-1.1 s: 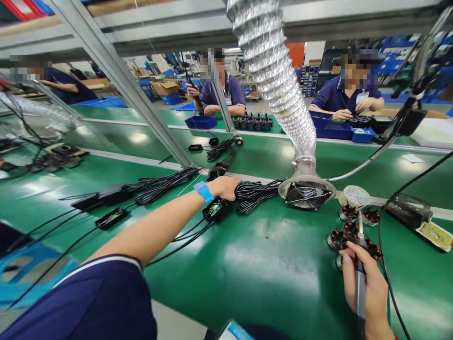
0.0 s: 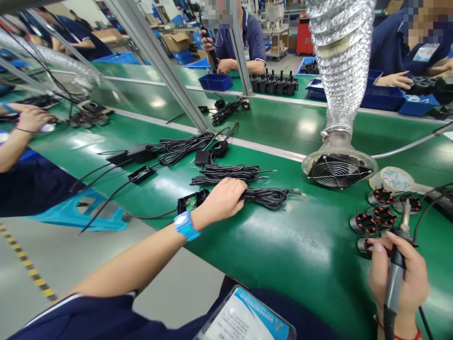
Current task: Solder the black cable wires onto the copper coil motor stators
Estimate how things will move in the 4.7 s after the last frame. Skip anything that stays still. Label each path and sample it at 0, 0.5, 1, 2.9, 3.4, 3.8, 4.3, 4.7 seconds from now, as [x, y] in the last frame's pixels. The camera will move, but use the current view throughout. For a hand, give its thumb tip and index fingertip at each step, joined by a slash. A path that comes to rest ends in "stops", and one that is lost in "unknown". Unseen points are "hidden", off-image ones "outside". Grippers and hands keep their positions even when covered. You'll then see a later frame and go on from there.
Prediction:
soldering iron: [396, 270] [404, 266] [400, 264] hidden hidden [403, 273] outside [405, 277]
coiled black cable with open circuit box: [256, 197] [249, 269] stops
coiled black cable with flat-topped box: [223, 178] [222, 178] [273, 210] [261, 248] stops
coiled black cable with open circuit box: [230, 171] [225, 171] [277, 200] [285, 228] [285, 228] [272, 223] [266, 225] [262, 222]
thin silver solder wire: [205, 150] [205, 150] [205, 150] hidden [209, 149] [264, 164] [261, 164] [250, 162]
left hand: [241, 199]/[245, 193] [236, 201]/[250, 181] [266, 214]/[280, 193] [211, 163]/[222, 159] [200, 172]/[198, 170] [271, 220]/[269, 212] [263, 217]/[262, 218] [255, 216]/[255, 215]

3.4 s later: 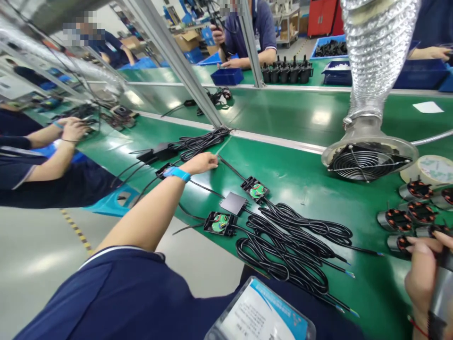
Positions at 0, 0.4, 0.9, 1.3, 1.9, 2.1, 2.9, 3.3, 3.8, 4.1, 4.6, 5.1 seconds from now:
soldering iron: hidden [449, 276] outside [448, 279] [365, 247] [384, 240] [356, 230] [351, 230] [372, 230] [395, 238] [396, 252] [398, 254]
coiled black cable with open circuit box: [302, 222] [288, 217] [283, 219] [279, 216] [284, 219] [284, 219] [284, 219] [284, 219] [284, 219] [280, 212] [290, 216] [292, 216]
copper coil motor stator: [401, 245] [401, 245] [401, 245] [402, 246] [353, 228] [347, 223] [341, 221] [337, 222] [353, 221] stops
thin silver solder wire: [224, 144] [281, 155] [274, 153] [261, 151] [278, 147] [277, 149] [289, 155] [285, 154] [295, 158] [323, 155] [319, 161] [312, 167]
left hand: [216, 168]/[214, 166] [289, 214]/[287, 206] [281, 211]/[279, 212] [273, 210]/[272, 209] [333, 201]/[328, 211] [344, 203]/[330, 211] [343, 201]/[333, 211] [339, 194]/[331, 207] [340, 219]/[335, 219] [332, 243]/[326, 241] [343, 234]/[333, 232] [356, 217]/[342, 230]

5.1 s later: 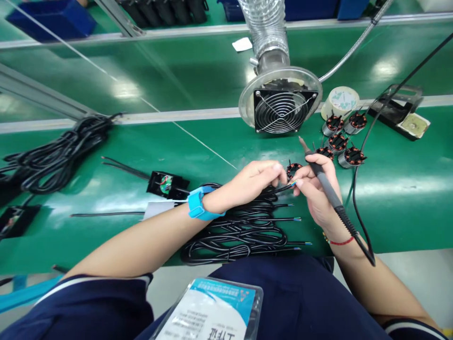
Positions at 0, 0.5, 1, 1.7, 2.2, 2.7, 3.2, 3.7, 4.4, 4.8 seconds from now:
soldering iron: [326, 186] [323, 183] [321, 190] [334, 179] [338, 197] [334, 197] [332, 199] stops
coiled black cable with open circuit box: [226, 196] [222, 194] [220, 195] [219, 190] stops
thin silver solder wire: [180, 127] [193, 117] [174, 128] [192, 118] [199, 123] [202, 128] [202, 132] stops
left hand: [288, 169]/[282, 186] [282, 172]/[263, 188] [295, 187]/[285, 201] [280, 168]/[279, 170] [274, 165]/[275, 168] [274, 165]/[274, 169] [273, 161]/[273, 166] stops
right hand: [294, 180]/[308, 160] [295, 179]/[312, 161] [293, 190]/[309, 172] [310, 172]/[317, 150] [314, 185]/[314, 174] [307, 186]/[309, 176] stops

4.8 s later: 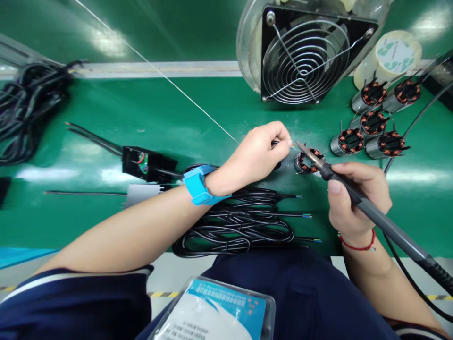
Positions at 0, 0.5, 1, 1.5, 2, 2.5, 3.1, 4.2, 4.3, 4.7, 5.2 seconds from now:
soldering iron: [365, 203] [357, 190] [322, 154] [325, 153] [341, 164] [340, 162] [325, 160] [330, 158] [322, 160] [324, 157] [375, 204]
thin silver solder wire: [188, 96] [187, 97] [182, 90] [172, 86] [179, 74] [177, 80] [180, 79] [176, 64] [176, 70] [180, 75] [187, 80]
left hand: [285, 142]/[286, 148] [286, 142]/[287, 148] [288, 143]/[287, 149] [289, 141]/[292, 146] [301, 147]/[298, 152] [301, 151]/[304, 156] [293, 146]/[291, 150] [290, 147]/[289, 151] [289, 147]/[288, 151] [286, 149]/[286, 153] [286, 153]/[286, 158]
right hand: [327, 182]/[333, 169] [326, 176]/[354, 140] [307, 152]/[305, 127] [307, 150]/[313, 126] [309, 153]/[332, 128] [307, 154]/[328, 131] [301, 156]/[313, 133] [306, 159]/[314, 130] [305, 161]/[309, 131] [301, 151]/[307, 127] [337, 181]/[352, 155]

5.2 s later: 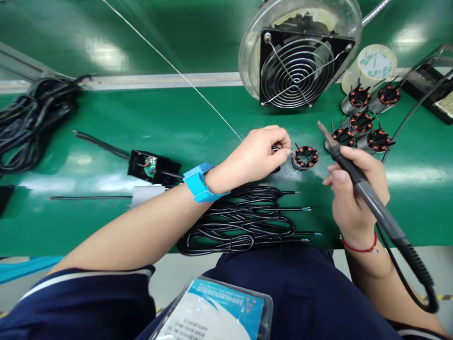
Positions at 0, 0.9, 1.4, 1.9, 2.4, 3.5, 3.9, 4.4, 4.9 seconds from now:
soldering iron: [365, 189] [352, 210] [343, 194] [314, 156] [322, 155] [324, 165] [324, 158] [356, 208] [356, 215]
thin silver solder wire: [195, 89] [200, 107] [199, 105] [194, 99] [190, 97] [199, 90] [201, 96] [201, 107] [203, 111]
right hand: [330, 173]/[341, 148] [318, 189]/[322, 178] [314, 178]/[326, 147] [299, 153]/[299, 130] [301, 158]/[309, 134] [299, 167]/[303, 143] [304, 152]/[313, 127] [327, 194]/[342, 174] [328, 199]/[325, 187]

